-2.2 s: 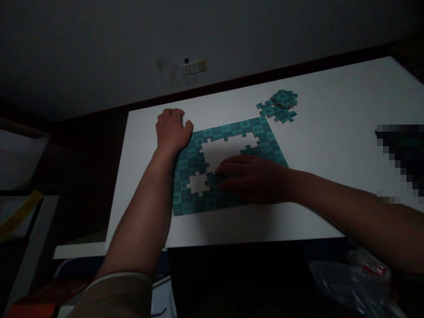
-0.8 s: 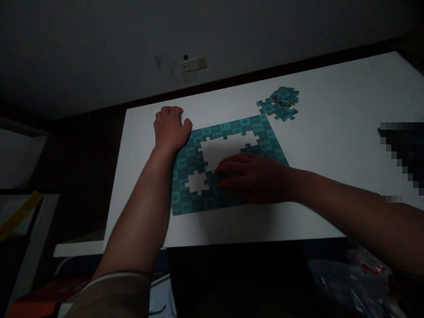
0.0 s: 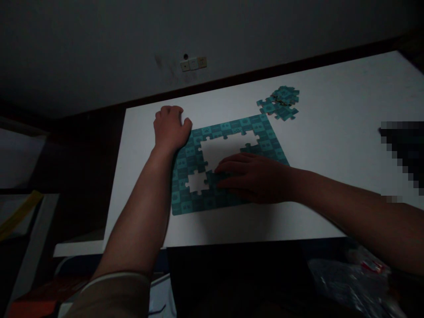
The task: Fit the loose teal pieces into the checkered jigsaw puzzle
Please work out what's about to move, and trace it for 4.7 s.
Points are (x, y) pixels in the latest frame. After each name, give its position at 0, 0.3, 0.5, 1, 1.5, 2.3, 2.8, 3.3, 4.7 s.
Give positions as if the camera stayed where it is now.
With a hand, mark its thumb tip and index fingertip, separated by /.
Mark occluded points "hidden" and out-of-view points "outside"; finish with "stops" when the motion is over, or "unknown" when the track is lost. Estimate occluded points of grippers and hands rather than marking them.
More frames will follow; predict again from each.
right hand: (228, 186)/(218, 187) (228, 186)/(218, 187) (228, 186)/(218, 187) (227, 186)/(218, 187) (227, 186)/(218, 187) (227, 186)/(218, 187) (229, 186)/(218, 187) (228, 186)/(218, 187) (227, 184)/(216, 177)

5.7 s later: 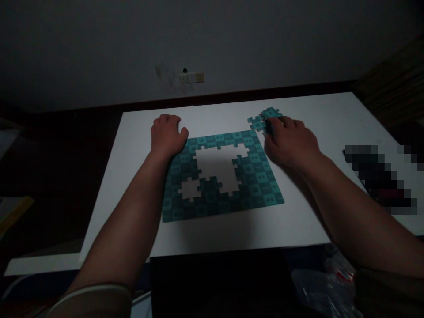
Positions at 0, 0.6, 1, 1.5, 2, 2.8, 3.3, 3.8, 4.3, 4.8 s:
teal jigsaw piece: (270, 118) (269, 128) (270, 129) (266, 127) (265, 130) (228, 168) stops
right hand: (267, 134)/(270, 121) (267, 136)/(270, 127) (267, 134)/(269, 126) (266, 133)/(264, 123) (262, 135)/(258, 122) (231, 173)/(217, 168) (230, 173)/(220, 167) (229, 174)/(220, 171) (231, 175)/(223, 174) (231, 176)/(224, 176)

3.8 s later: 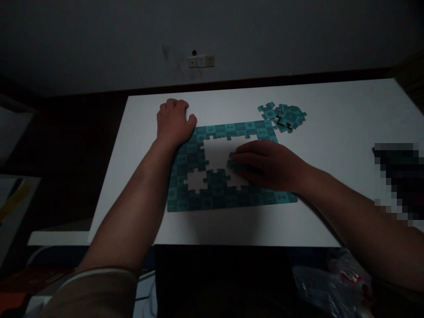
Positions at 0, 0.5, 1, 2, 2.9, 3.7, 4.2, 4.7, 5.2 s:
teal jigsaw piece: (237, 162) (237, 161) (237, 161) (236, 162) (237, 162) (237, 164) (238, 175) (238, 175) (239, 166)
right hand: (238, 167)/(228, 163) (239, 168)/(231, 167) (239, 169)/(232, 169) (240, 169)/(231, 170) (240, 169)/(233, 170) (240, 170)/(228, 164) (242, 184)/(223, 169) (241, 184)/(223, 169) (242, 173)/(226, 160)

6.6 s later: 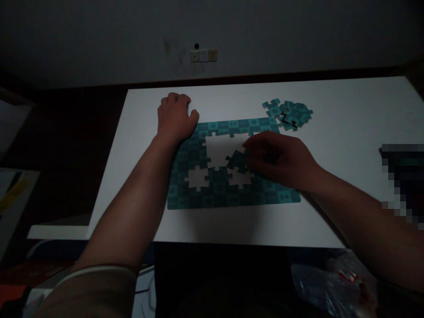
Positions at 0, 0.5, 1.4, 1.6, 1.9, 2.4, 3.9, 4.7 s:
teal jigsaw piece: (238, 161) (239, 166) (240, 171) (240, 171) (240, 171) (239, 174) stops
right hand: (245, 164)/(241, 150) (246, 164)/(238, 156) (243, 167)/(235, 163) (244, 167)/(236, 164) (243, 168)/(235, 164) (243, 169)/(234, 166) stops

